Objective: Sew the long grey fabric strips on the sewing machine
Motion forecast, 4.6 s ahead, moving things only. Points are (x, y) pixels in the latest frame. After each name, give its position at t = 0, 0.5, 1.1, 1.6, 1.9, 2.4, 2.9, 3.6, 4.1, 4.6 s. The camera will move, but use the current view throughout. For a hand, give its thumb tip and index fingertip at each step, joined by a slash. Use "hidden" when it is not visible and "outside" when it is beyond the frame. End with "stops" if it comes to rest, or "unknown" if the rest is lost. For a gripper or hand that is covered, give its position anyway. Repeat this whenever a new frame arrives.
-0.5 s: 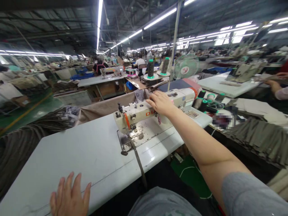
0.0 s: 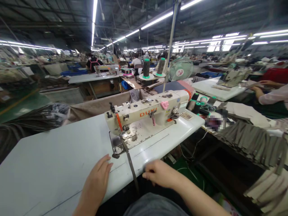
left hand: (109, 165)/(112, 161) (119, 148)/(124, 142) (124, 149)/(127, 143) (125, 149)/(127, 142) (125, 148)/(127, 142) (124, 151)/(128, 146) (124, 153)/(127, 148) (125, 149)/(127, 145) (125, 148)/(127, 143) (126, 149)/(127, 146)
right hand: (144, 173)/(147, 177) (137, 197)/(139, 200) (144, 196)/(148, 214) (142, 193)/(145, 211) (142, 196)/(144, 211) (138, 180)/(137, 188) (139, 183)/(136, 194) (138, 181)/(140, 196) (139, 184)/(141, 199) (136, 184)/(137, 190)

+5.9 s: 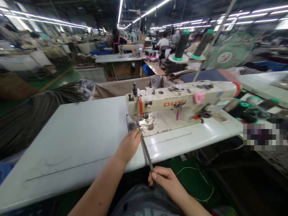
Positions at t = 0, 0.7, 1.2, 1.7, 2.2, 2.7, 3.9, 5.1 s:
right hand: (150, 173)/(149, 183) (150, 176)/(150, 189) (151, 173)/(145, 174) (152, 176)/(147, 182) (152, 175)/(147, 183) (150, 173)/(149, 185) (149, 169)/(145, 172) (150, 171)/(149, 182)

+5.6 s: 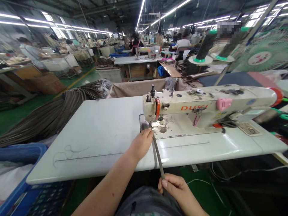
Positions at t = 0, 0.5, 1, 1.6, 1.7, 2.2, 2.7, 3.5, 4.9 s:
right hand: (161, 179)/(160, 192) (160, 176)/(157, 179) (161, 178)/(159, 188) (161, 177)/(159, 189) (161, 178)/(159, 190) (161, 178)/(161, 192) (160, 178)/(158, 180) (161, 177)/(160, 189) (160, 179)/(160, 184)

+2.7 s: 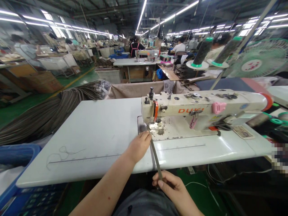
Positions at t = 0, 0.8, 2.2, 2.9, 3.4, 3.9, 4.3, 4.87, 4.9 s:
right hand: (157, 180)/(154, 183) (158, 180)/(156, 192) (157, 181)/(157, 186) (158, 178)/(155, 187) (158, 177)/(156, 189) (159, 178)/(157, 191) (158, 183)/(157, 197) (158, 178)/(155, 189) (159, 178)/(156, 189)

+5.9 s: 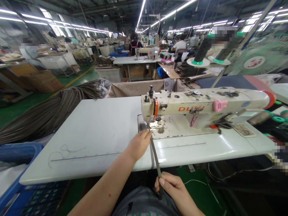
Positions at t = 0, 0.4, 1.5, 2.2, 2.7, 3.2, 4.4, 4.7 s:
right hand: (159, 177)/(156, 190) (158, 178)/(156, 192) (162, 178)/(154, 183) (159, 176)/(156, 186) (159, 176)/(156, 188) (157, 181)/(157, 190) (158, 176)/(156, 187) (158, 175)/(156, 187)

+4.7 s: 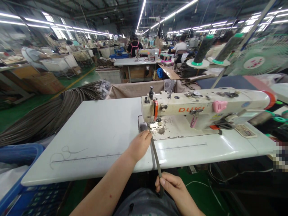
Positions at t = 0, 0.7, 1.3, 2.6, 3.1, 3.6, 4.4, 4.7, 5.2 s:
right hand: (159, 177)/(157, 188) (159, 182)/(157, 194) (161, 177)/(153, 180) (158, 176)/(156, 188) (158, 179)/(157, 192) (157, 176)/(154, 179) (158, 176)/(157, 189) stops

